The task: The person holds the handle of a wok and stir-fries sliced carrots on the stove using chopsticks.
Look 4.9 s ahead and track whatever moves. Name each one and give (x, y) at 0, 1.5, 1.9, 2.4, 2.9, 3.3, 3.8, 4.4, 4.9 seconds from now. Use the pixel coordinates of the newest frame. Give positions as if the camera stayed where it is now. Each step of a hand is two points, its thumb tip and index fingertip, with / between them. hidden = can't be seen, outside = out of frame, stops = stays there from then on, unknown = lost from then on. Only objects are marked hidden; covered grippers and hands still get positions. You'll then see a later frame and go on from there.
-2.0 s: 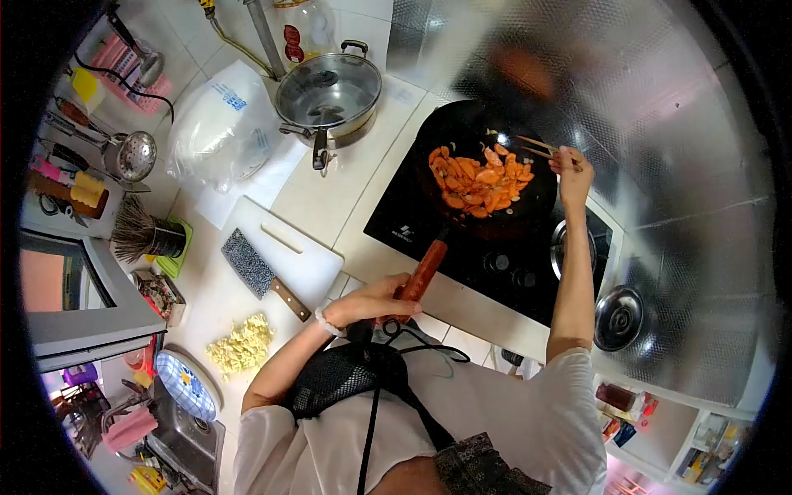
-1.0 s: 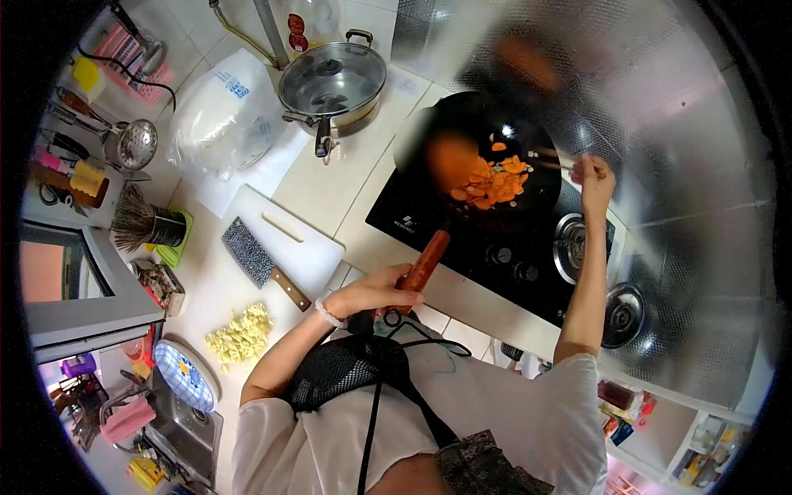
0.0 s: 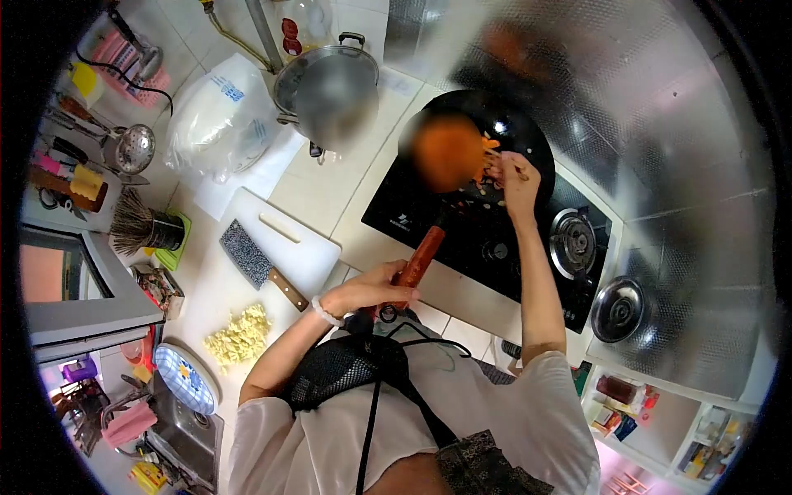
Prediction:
pair of wooden chopsticks: (504, 162) (478, 181) (514, 150) (475, 165) (497, 150) (489, 151) (508, 164) (499, 170) (536, 141)
pile of sliced carrots: (462, 157) (464, 159) (475, 160) (471, 162) (473, 165) (472, 167) (478, 166) (472, 169) (484, 168)
left hand: (421, 295)/(418, 275) (416, 296)/(411, 293) stops
right hand: (507, 156)/(503, 155) (479, 182)/(476, 175) (520, 147)/(520, 144) (482, 169)/(482, 165) (502, 150)/(501, 146) (497, 145)/(493, 146) (516, 159)/(512, 159) (506, 167)/(500, 170) (548, 140)/(540, 140)

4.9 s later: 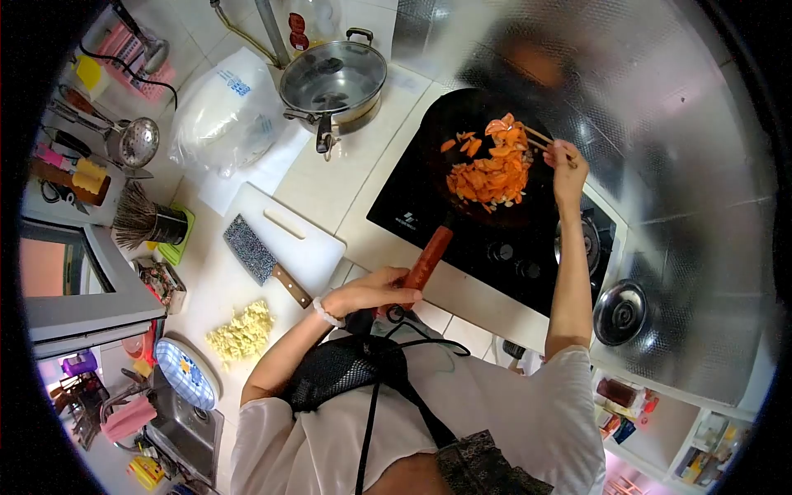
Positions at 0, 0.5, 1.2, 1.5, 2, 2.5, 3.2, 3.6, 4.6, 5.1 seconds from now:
pair of wooden chopsticks: (544, 142) (496, 171) (528, 158) (553, 180) (530, 150) (521, 141) (488, 159) (523, 181) (479, 171) (506, 141)
pile of sliced carrots: (491, 168) (479, 170) (483, 176) (483, 174) (478, 157) (485, 160) (478, 160) (480, 160) (476, 156) (481, 160)
left hand: (421, 293)/(415, 292) (422, 298)/(419, 288) (423, 297)/(417, 292) (423, 297)/(420, 292) (422, 299)/(416, 295) (422, 297)/(418, 291) (425, 295)/(419, 291) (422, 296)/(415, 294) (364, 268)/(347, 259) (333, 271)/(320, 254)
right hand: (556, 142)/(548, 142) (499, 172)/(494, 169) (540, 147)/(532, 154) (581, 161)/(574, 169) (537, 147)/(532, 150) (527, 143)/(525, 141) (493, 163)/(492, 161) (531, 174)/(524, 175) (488, 168)/(483, 168) (514, 143)/(513, 139)

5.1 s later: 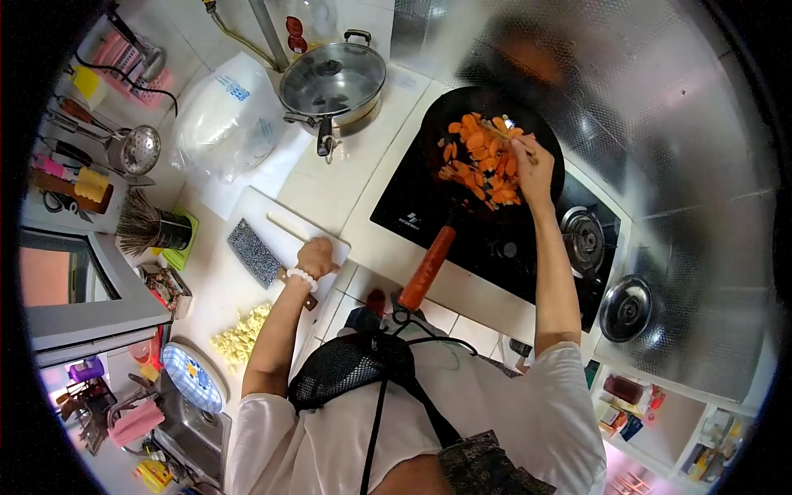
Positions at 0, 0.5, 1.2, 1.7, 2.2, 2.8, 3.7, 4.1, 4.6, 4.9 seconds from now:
pair of wooden chopsticks: (507, 139) (507, 170) (537, 183) (495, 158) (549, 149) (505, 174) (532, 192) (531, 154) (517, 169) (552, 158)
left hand: (337, 273)/(324, 256) (339, 272)/(326, 252) (440, 289)/(436, 268) (422, 276)/(421, 255) stops
right hand: (515, 141)/(513, 136) (509, 172)/(507, 167) (548, 182)/(543, 181) (499, 166)/(500, 158) (557, 147)/(555, 147) (514, 172)/(510, 172) (538, 187)/(533, 188) (545, 153)/(541, 151) (522, 168)/(520, 168) (567, 156)/(561, 156)

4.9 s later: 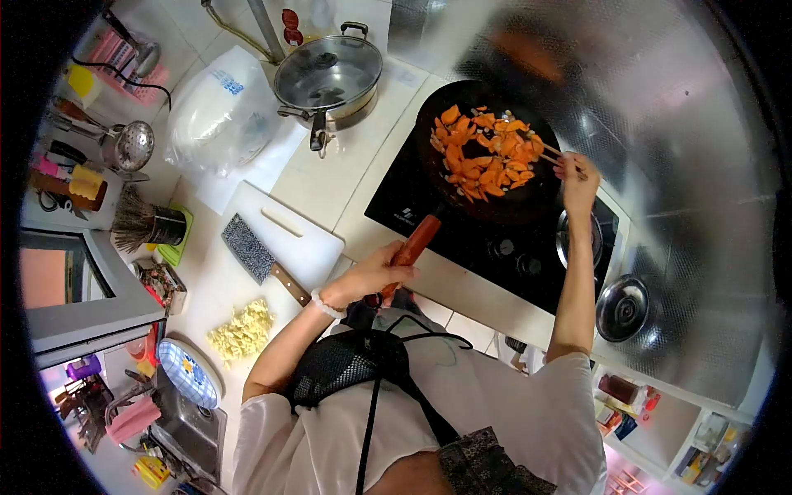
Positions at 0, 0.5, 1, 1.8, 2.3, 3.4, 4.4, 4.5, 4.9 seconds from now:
pair of wooden chopsticks: (552, 156) (518, 185) (541, 143) (487, 126) (528, 135) (516, 162) (527, 169) (549, 157) (563, 147)
right hand: (566, 154)/(561, 154) (524, 179)/(517, 182) (559, 141)/(552, 146) (502, 114)/(492, 118) (541, 132)/(539, 136) (527, 150)/(521, 155) (548, 169)/(541, 172) (577, 160)/(568, 163) (591, 146)/(583, 152)

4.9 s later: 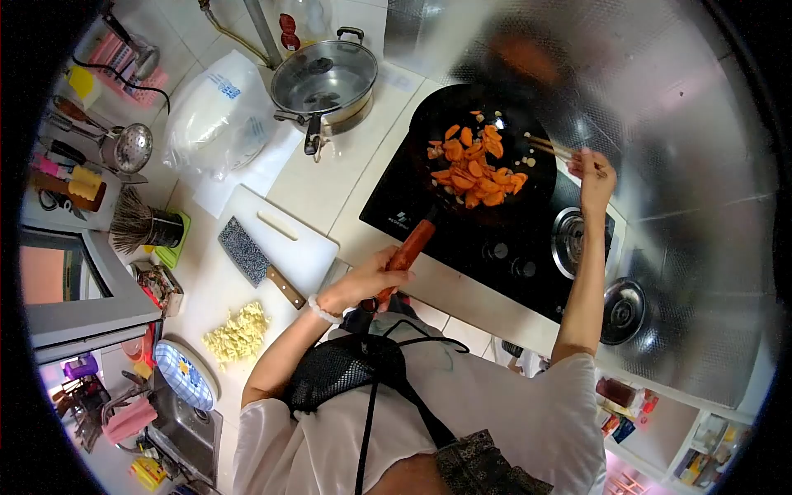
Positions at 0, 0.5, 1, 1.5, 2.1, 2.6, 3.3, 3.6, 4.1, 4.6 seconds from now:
pair of wooden chopsticks: (556, 150) (549, 163) (551, 152) (540, 172) (502, 151) (509, 178) (524, 144) (498, 165) (523, 151) (490, 151)
pile of sliced carrots: (474, 168) (474, 167) (477, 168) (475, 170) (462, 150) (459, 152) (469, 150) (462, 161) (476, 158) (465, 164)
right hand: (584, 148)/(576, 154) (574, 148)/(567, 155) (568, 149)/(562, 153) (572, 162)/(564, 169) (534, 150)/(525, 153) (526, 173)/(520, 173) (535, 145)/(533, 147) (508, 159)/(501, 161) (539, 143)/(534, 145) (511, 138)/(503, 146)

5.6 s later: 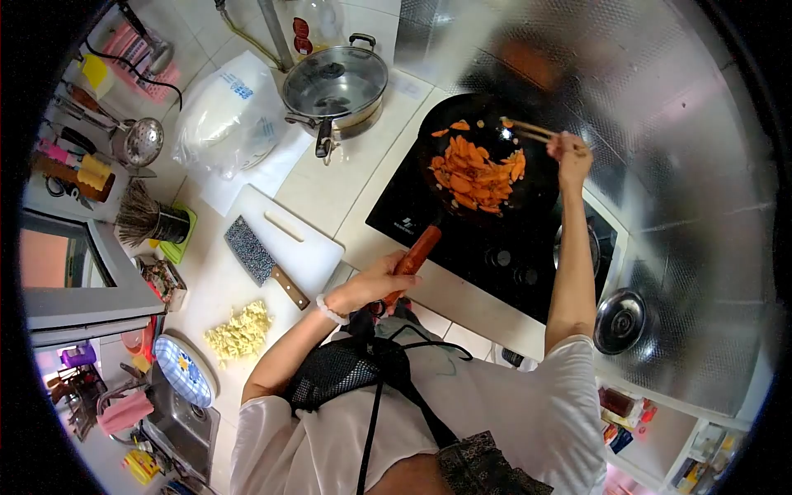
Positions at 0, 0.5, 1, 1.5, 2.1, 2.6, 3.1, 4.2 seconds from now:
pair of wooden chopsticks: (538, 134) (495, 139) (503, 155) (482, 164) (516, 175) (517, 189) (483, 203) (528, 163)
pile of sliced carrots: (478, 172) (473, 175) (471, 180) (469, 182) (481, 180) (492, 171) (499, 164) (494, 161)
right hand: (565, 130)/(557, 137) (521, 121)/(515, 135) (509, 140)/(505, 150) (490, 154)/(488, 164) (525, 166)/(519, 169) (533, 183)/(527, 186) (512, 204)/(504, 205) (531, 164)/(529, 162)

